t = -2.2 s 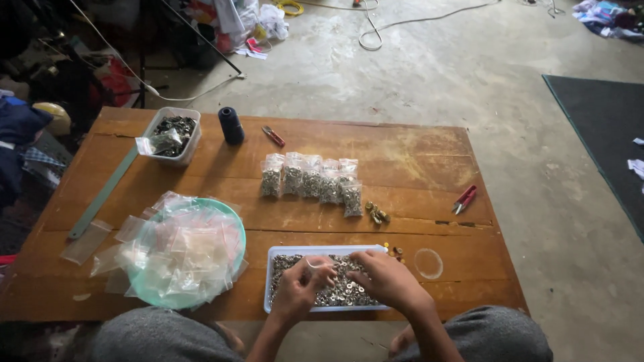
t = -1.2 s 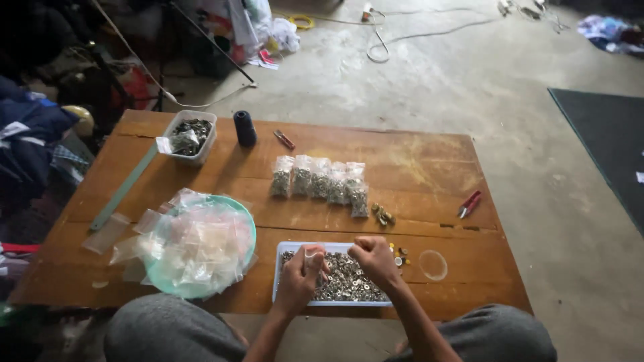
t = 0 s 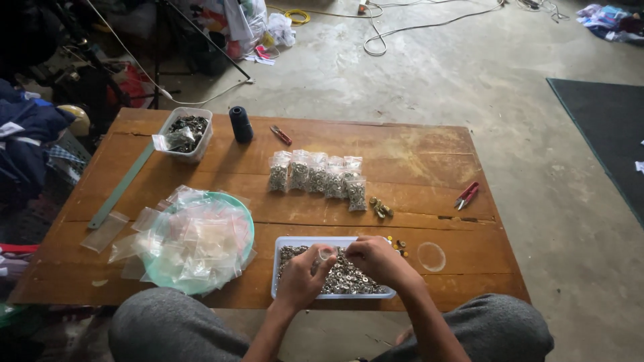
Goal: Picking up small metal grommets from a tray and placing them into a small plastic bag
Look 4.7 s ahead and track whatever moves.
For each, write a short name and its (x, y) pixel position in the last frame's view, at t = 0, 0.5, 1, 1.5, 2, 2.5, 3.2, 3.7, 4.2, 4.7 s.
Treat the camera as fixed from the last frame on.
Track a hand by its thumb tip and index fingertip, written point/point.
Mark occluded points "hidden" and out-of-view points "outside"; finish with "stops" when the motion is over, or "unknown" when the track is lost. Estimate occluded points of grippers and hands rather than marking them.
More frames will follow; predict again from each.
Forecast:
left hand: (334, 258)/(332, 254) (341, 266)/(335, 255) (342, 266)/(337, 255) (338, 260)/(337, 257) (337, 261)/(337, 256) (338, 261)/(337, 256) (336, 263)/(334, 256) (348, 275)/(341, 257) (343, 271)/(340, 245) (342, 264)/(341, 251)
right hand: (346, 258)/(348, 261) (340, 251)/(340, 245) (334, 255)/(337, 250) (348, 247)/(348, 239) (342, 272)/(346, 272) (345, 264)/(348, 265) (347, 239)/(344, 236) (350, 239)/(349, 237) (339, 275)/(347, 272) (354, 264)/(353, 265)

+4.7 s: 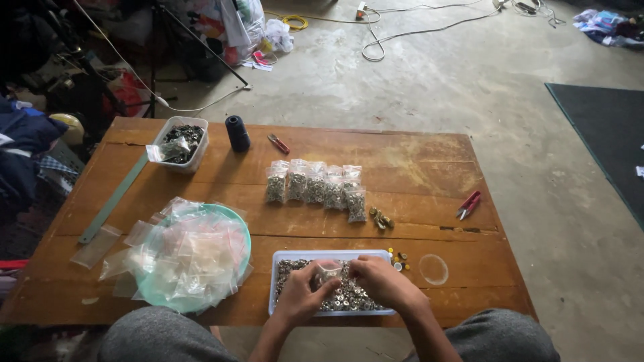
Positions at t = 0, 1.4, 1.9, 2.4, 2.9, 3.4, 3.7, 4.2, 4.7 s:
left hand: (341, 283)/(340, 268) (342, 283)/(333, 277) (344, 285)/(333, 278) (342, 282)/(331, 277) (334, 276)/(323, 261) (336, 276)/(322, 256) (344, 288)/(334, 273) (346, 291)/(340, 273) (343, 285)/(338, 268)
right hand: (354, 280)/(353, 281) (338, 270)/(337, 268) (343, 270)/(339, 268) (342, 267)/(344, 265) (341, 295)/(328, 285) (344, 276)/(345, 276) (347, 265)/(348, 263) (338, 272)/(340, 269) (353, 258)/(354, 253)

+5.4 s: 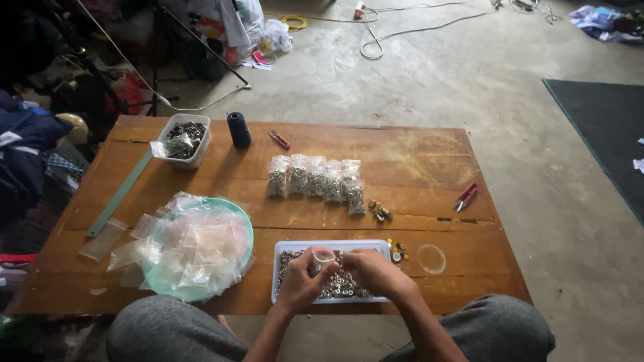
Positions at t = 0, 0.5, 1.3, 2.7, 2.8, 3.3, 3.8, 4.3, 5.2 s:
small clear plastic zip bag: (323, 259) (329, 264) (332, 266) (301, 253) (303, 255) (317, 252) (319, 259) (326, 269) (324, 260)
left hand: (337, 265)/(332, 260) (343, 272)/(339, 266) (346, 275)/(341, 266) (315, 249)/(314, 251) (320, 252)/(316, 254) (335, 258)/(330, 256) (336, 265)/(326, 264) (341, 277)/(327, 271) (335, 262)/(328, 263)
right hand: (351, 269)/(349, 272) (346, 254)/(345, 248) (339, 248)/(338, 239) (343, 272)/(347, 273) (345, 269)/(346, 270) (352, 272)/(356, 279) (338, 260)/(340, 261) (334, 271)/(330, 263) (346, 284)/(342, 267)

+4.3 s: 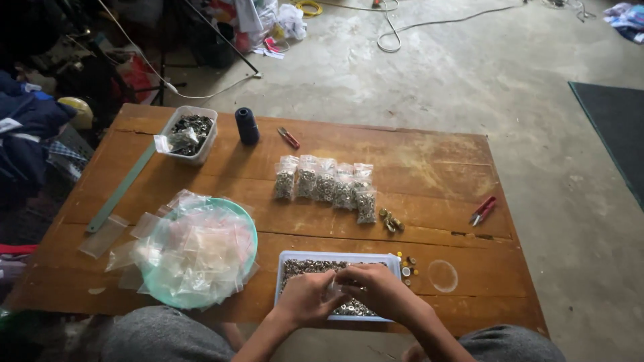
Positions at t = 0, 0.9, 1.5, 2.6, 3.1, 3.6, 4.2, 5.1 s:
small clear plastic zip bag: (334, 287) (332, 276) (335, 285) (338, 285) (339, 286) (337, 285) (327, 275) (336, 284)
left hand: (350, 297)/(335, 288) (344, 280)/(336, 278) (345, 284)/(334, 287) (351, 297)/(337, 284) (351, 297)/(338, 284) (350, 293)/(341, 287) (340, 275)/(336, 276) (346, 291)/(348, 279)
right hand: (343, 291)/(339, 282) (354, 302)/(350, 282) (357, 305)/(334, 277) (346, 278)/(348, 273) (344, 281)/(343, 277) (346, 278)/(346, 273) (360, 297)/(355, 287) (349, 279)/(355, 275)

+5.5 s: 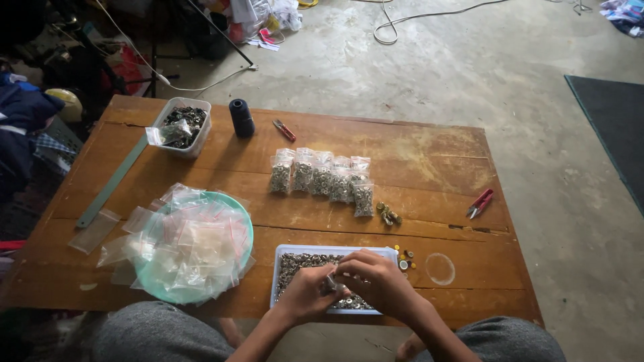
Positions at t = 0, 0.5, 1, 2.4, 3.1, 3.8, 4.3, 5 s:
left hand: (350, 292)/(339, 285) (350, 288)/(345, 269) (344, 285)/(342, 275) (350, 291)/(338, 288) (350, 292)/(346, 279) (340, 287)/(341, 282) (345, 282)/(335, 282) (346, 288)/(341, 289)

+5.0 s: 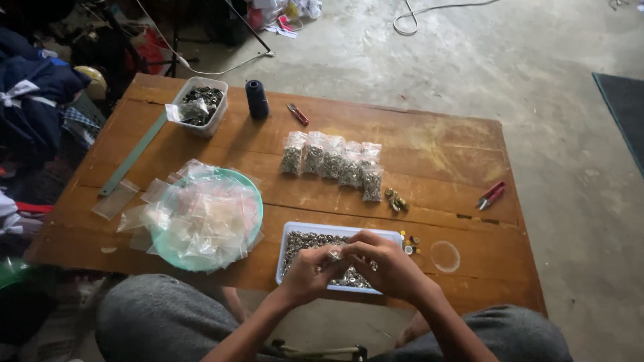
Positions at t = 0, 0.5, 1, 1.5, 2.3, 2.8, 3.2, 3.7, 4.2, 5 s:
small clear plastic zip bag: (333, 258) (342, 262) (338, 257) (329, 243) (329, 239) (340, 246) (341, 249) (339, 249) (338, 247) (342, 250)
left hand: (349, 264)/(345, 266) (354, 282)/(356, 252) (349, 273)/(351, 250) (344, 262)/(342, 231) (348, 254)/(336, 225) (348, 253)/(342, 237) (350, 255)/(345, 241) (351, 254)/(348, 242) (351, 254)/(343, 243) (354, 261)/(349, 251)
right hand: (348, 258)/(343, 256) (357, 260)/(356, 257) (350, 259)/(344, 246) (354, 258)/(357, 250) (357, 260)/(356, 259) (353, 239)/(350, 228) (356, 242)/(350, 234) (362, 232)/(359, 227) (357, 270)/(352, 266) (359, 239)/(356, 230)

